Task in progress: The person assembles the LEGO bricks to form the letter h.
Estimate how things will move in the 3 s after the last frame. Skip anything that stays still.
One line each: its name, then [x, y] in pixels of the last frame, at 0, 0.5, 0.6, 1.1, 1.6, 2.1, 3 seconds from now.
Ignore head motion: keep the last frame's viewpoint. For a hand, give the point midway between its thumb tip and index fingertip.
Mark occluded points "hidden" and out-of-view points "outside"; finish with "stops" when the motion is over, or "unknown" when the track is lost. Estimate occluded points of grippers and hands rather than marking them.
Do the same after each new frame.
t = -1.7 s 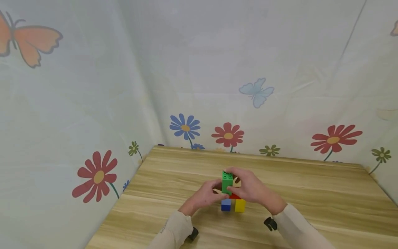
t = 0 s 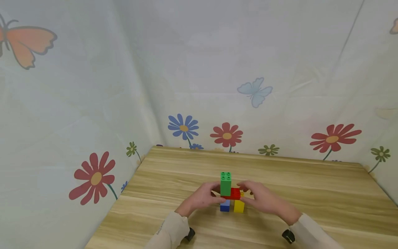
h-shaped LEGO brick assembly: [229, 195] [230, 195] [230, 193] [233, 190] [235, 189] stops

